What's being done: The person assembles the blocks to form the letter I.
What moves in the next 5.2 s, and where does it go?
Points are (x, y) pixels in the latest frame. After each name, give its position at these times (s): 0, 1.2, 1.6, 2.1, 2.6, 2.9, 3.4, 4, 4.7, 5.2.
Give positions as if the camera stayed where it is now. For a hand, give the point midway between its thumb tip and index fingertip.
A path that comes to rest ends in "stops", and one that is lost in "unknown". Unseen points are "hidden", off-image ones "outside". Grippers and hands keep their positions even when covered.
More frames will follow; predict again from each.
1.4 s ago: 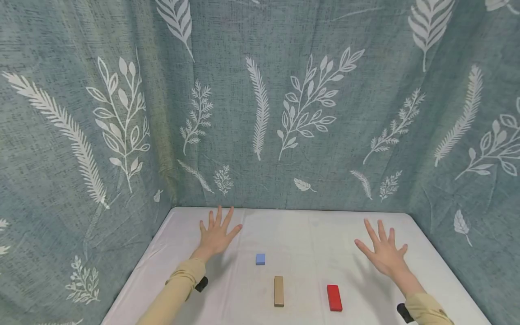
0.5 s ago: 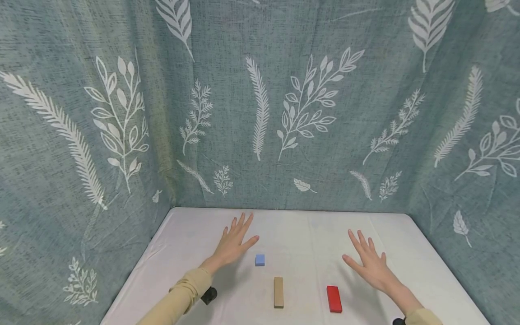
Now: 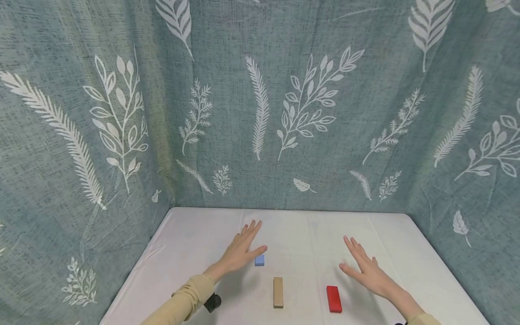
right hand: (329, 246) (322, 261) (322, 265) (319, 271) (318, 280) (319, 285) (320, 290) stops

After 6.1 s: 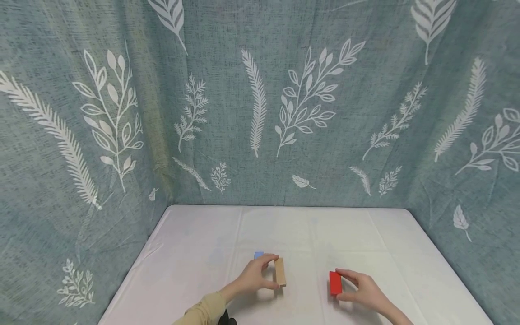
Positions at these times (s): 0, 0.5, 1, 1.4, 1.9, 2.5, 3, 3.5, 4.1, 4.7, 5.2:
red rectangular block: (336, 283) (332, 278) (325, 278) (319, 280) (314, 282) (309, 292) (307, 300) (305, 306) (304, 309) stops
plain wooden rectangular block: (280, 272) (281, 259) (280, 255) (282, 252) (282, 249) (283, 249) (282, 251) (283, 252) (285, 254) stops
left hand: (269, 267) (270, 255) (269, 251) (270, 248) (269, 245) (271, 245) (270, 247) (271, 248) stops
right hand: (322, 279) (319, 273) (313, 272) (307, 274) (302, 277) (297, 285) (294, 294) (293, 299) (291, 304) stops

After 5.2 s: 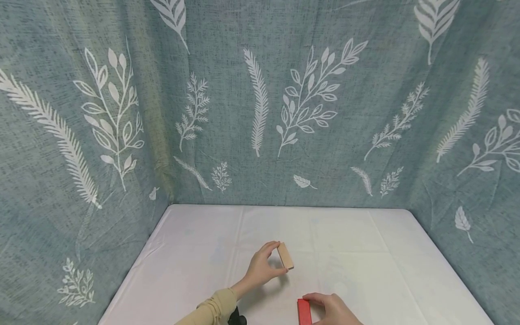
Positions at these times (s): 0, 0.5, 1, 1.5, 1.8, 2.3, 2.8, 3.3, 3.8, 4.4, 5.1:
plain wooden rectangular block: (285, 256) (286, 257) (285, 257) (285, 259) (284, 261) (287, 264) (292, 266) (297, 263) (301, 267) (301, 278) (301, 282)
left hand: (273, 252) (274, 253) (273, 253) (273, 255) (273, 257) (275, 260) (281, 262) (285, 259) (289, 264) (289, 273) (289, 279)

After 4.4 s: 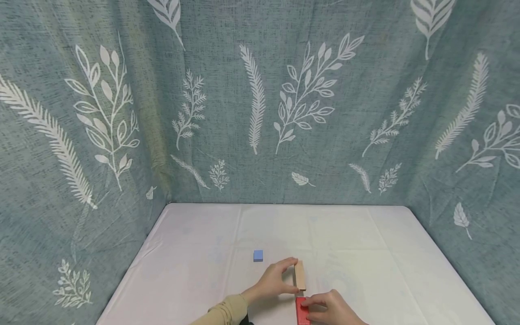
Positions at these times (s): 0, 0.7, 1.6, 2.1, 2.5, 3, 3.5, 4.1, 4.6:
right hand: (291, 307) (291, 306) (291, 307) (291, 307) (292, 306) (292, 306) (291, 307) (288, 294) (287, 295)

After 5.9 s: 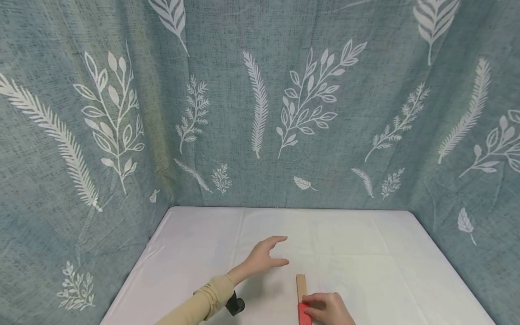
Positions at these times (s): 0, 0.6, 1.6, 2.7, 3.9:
left hand: (277, 246) (259, 231) (251, 251) (249, 257) (250, 259)

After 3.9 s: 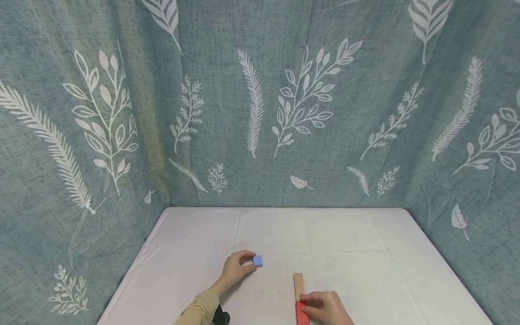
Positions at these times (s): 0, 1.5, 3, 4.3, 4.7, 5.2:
small blue cube: (258, 261) (265, 236) (286, 229) (293, 239) (295, 244) (297, 249)
left hand: (247, 259) (253, 233) (274, 226) (280, 236) (283, 240) (284, 245)

